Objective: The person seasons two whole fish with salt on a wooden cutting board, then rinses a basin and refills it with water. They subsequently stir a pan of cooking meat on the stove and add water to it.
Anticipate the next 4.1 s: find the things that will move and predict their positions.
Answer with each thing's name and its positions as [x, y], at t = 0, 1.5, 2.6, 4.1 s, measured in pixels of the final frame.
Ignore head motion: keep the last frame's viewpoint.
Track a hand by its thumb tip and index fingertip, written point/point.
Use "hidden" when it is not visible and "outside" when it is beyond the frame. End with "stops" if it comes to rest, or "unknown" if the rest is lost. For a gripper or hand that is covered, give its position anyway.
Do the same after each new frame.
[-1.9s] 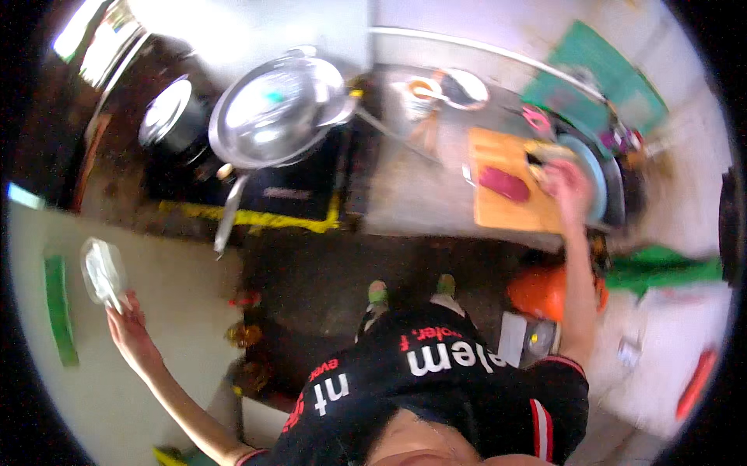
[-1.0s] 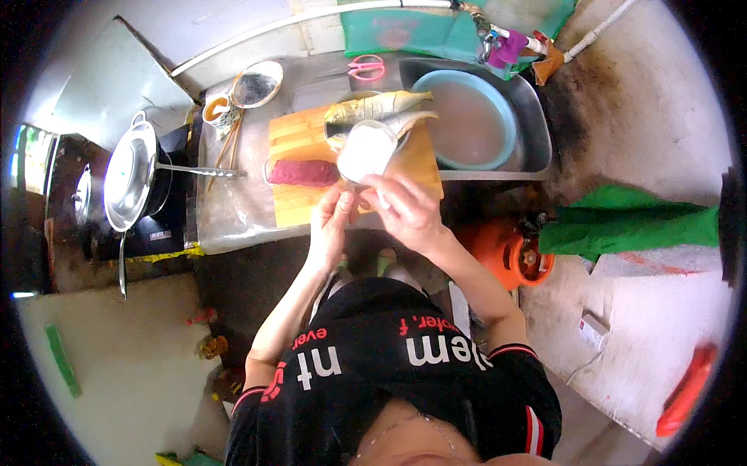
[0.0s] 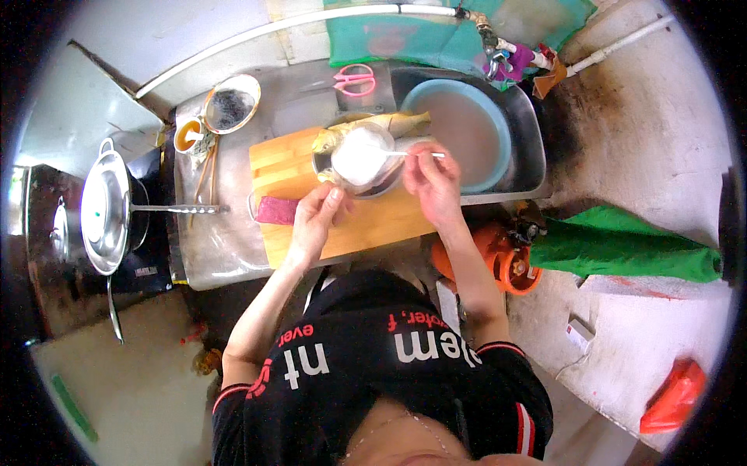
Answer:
clear plastic salt container: [362, 156] [360, 158] [258, 200] [275, 198]
white plastic spoon: [403, 153] [391, 147] [397, 119] [426, 117]
left hand: [338, 189]/[350, 200] [341, 191]/[350, 198] [250, 235]/[265, 234] [263, 232]/[280, 229]
right hand: [427, 152]/[413, 154] [416, 138]/[405, 142] [426, 113]/[416, 115] [452, 112]/[445, 114]

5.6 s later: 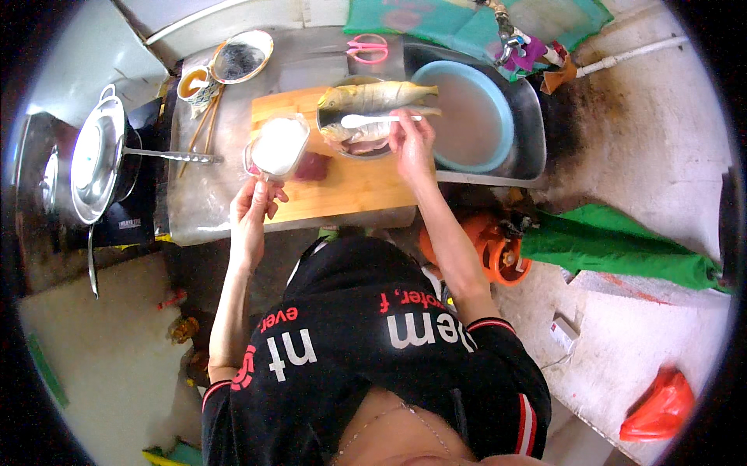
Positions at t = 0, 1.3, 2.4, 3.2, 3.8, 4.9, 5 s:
clear plastic salt container: [280, 146] [307, 135] [233, 135] [233, 141] [238, 137] stops
white plastic spoon: [379, 119] [404, 115] [244, 168] [241, 172] [245, 167] stops
left hand: [262, 180]/[278, 184] [285, 168]/[295, 181] [222, 174]/[237, 179] [220, 176]/[233, 186] [223, 175]/[237, 181] stops
right hand: [402, 112]/[394, 116] [430, 110]/[422, 112] [382, 144]/[388, 114] [361, 151]/[374, 119] [391, 142]/[401, 122] [364, 136]/[367, 101] [362, 142]/[362, 107]

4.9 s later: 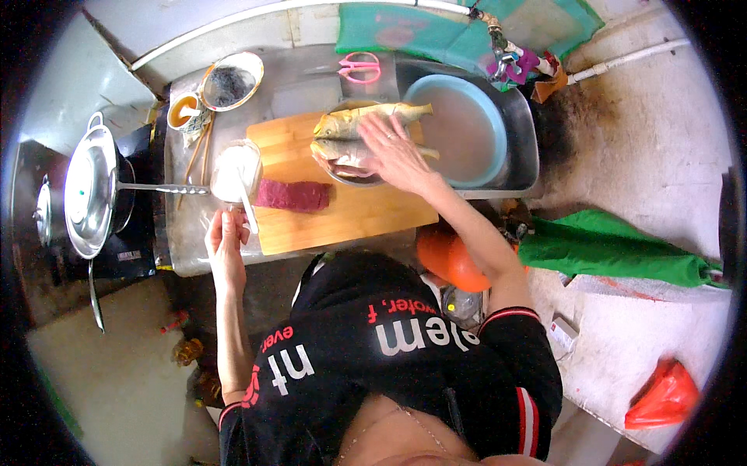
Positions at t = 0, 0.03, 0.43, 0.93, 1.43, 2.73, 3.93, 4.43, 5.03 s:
clear plastic salt container: [236, 171] [236, 171] [237, 169] [241, 166] [239, 177] [278, 155] [325, 155] [281, 157] [256, 167]
white plastic spoon: [246, 204] [247, 204] [248, 203] [252, 201] [252, 211] [291, 191] [379, 137] [414, 110] [442, 111]
left hand: [224, 211]/[240, 219] [225, 211]/[240, 218] [225, 210]/[241, 217] [230, 209]/[244, 219] [230, 217]/[246, 225] [268, 196]/[280, 191] [311, 192]/[320, 198] [266, 196]/[278, 191] [243, 205]/[258, 207]
right hand: [362, 161]/[363, 125] [361, 168]/[358, 132] [374, 171]/[362, 139] [366, 125]/[358, 108] [361, 138]/[356, 118] [355, 165]/[346, 148] [397, 127]/[387, 130] [448, 110]/[437, 111] [465, 115]/[457, 116]

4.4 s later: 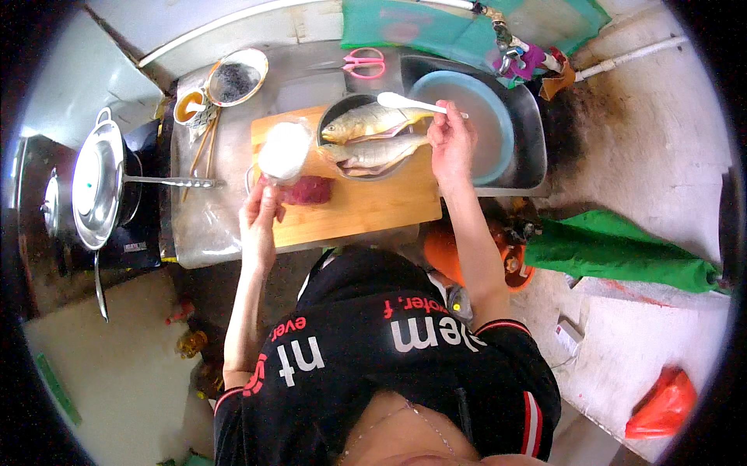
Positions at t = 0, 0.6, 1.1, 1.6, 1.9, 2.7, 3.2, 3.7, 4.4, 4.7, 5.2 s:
clear plastic salt container: [285, 150] [260, 160] [260, 158] [260, 160] [262, 159] [270, 152] [270, 151] [275, 151] [276, 152] [281, 150] [289, 148]
white plastic spoon: [419, 105] [448, 106] [429, 113] [385, 110] [407, 107] [413, 104] [412, 142] [373, 139] [419, 139] [433, 138] [436, 140]
left hand: [269, 188]/[282, 184] [246, 197]/[261, 200] [247, 195]/[262, 199] [248, 197]/[262, 204] [249, 196]/[263, 202] [255, 190]/[268, 197] [256, 191]/[270, 192] [258, 190]/[271, 197] [259, 190]/[273, 193] [263, 188]/[276, 189] [270, 184]/[284, 182]
right hand: [454, 104]/[442, 106] [472, 111]/[464, 111] [457, 112]/[448, 114] [410, 106]/[402, 109] [429, 104]/[420, 108] [434, 99]/[426, 104] [436, 137]/[426, 141] [397, 130]/[388, 134] [446, 132]/[436, 135] [459, 132]/[449, 134] [457, 142]/[449, 139]

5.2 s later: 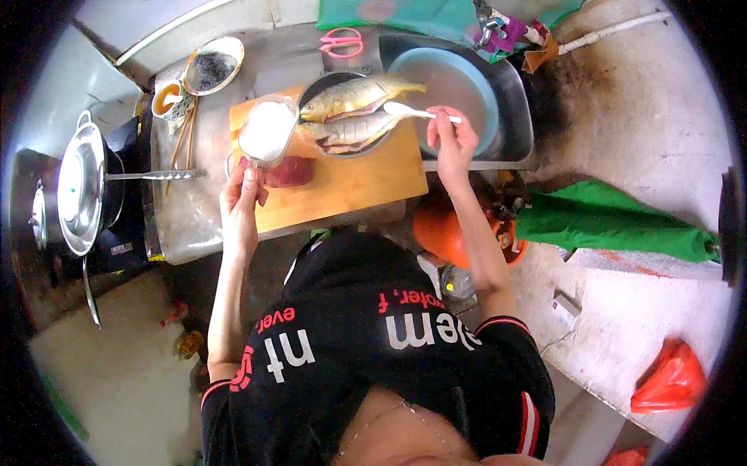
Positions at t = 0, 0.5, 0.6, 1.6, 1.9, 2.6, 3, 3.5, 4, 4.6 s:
clear plastic salt container: [268, 128] [293, 129] [294, 130] [279, 138] [251, 133] [256, 131] [257, 130] [266, 126] [268, 126] [283, 122]
white plastic spoon: [420, 113] [357, 110] [352, 112] [408, 100] [418, 110] [397, 111] [388, 107] [392, 123] [409, 121] [323, 113]
left hand: [251, 166]/[265, 164] [272, 170]/[285, 175] [276, 171]/[287, 176] [259, 176]/[274, 174] [236, 174]/[250, 182] [240, 171]/[253, 177] [241, 172]/[254, 182] [247, 166]/[260, 164] [251, 165]/[262, 169] [270, 162]/[284, 165]
right hand: [442, 114]/[433, 112] [386, 98]/[374, 101] [375, 100]/[364, 104] [434, 94]/[421, 97] [449, 104]/[437, 107] [423, 104]/[413, 109] [417, 100]/[408, 103] [414, 116]/[405, 120] [438, 114]/[428, 117] [337, 118]/[329, 108]

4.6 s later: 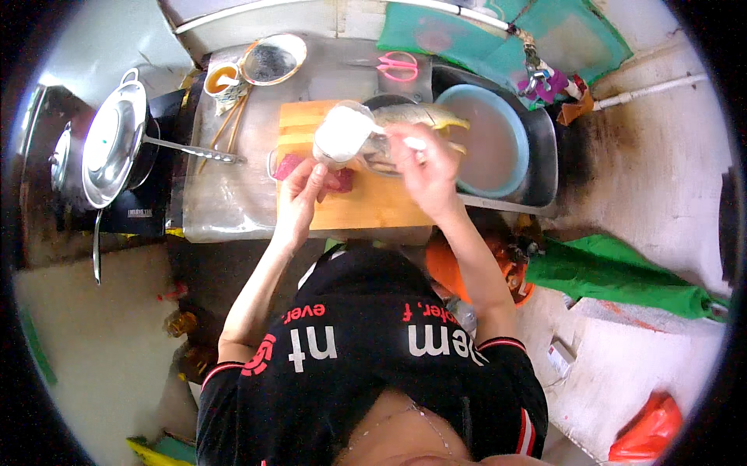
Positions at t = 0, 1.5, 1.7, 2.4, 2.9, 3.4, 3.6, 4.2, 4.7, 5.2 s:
clear plastic salt container: [343, 132] [229, 204] [235, 218] [233, 249] [233, 234] [231, 227] [229, 225] [225, 231] [222, 240] [216, 263]
white plastic spoon: [389, 133] [240, 239] [249, 252] [253, 278] [252, 266] [251, 259] [248, 256] [246, 263] [243, 270] [241, 291]
left hand: [323, 166]/[335, 172] [223, 247]/[243, 244] [231, 261]/[250, 256] [237, 291]/[255, 283] [236, 280]/[251, 269] [233, 271]/[253, 263] [231, 270]/[250, 263] [230, 274]/[248, 266] [228, 284]/[245, 273] [230, 307]/[243, 293]
right hand: [400, 141]/[395, 129] [379, 170]/[388, 139] [403, 173]/[413, 143] [384, 181]/[384, 149] [375, 149]/[377, 116] [398, 158]/[405, 125] [386, 165]/[391, 134] [388, 154]/[381, 125] [418, 137]/[419, 110] [398, 165]/[384, 142]

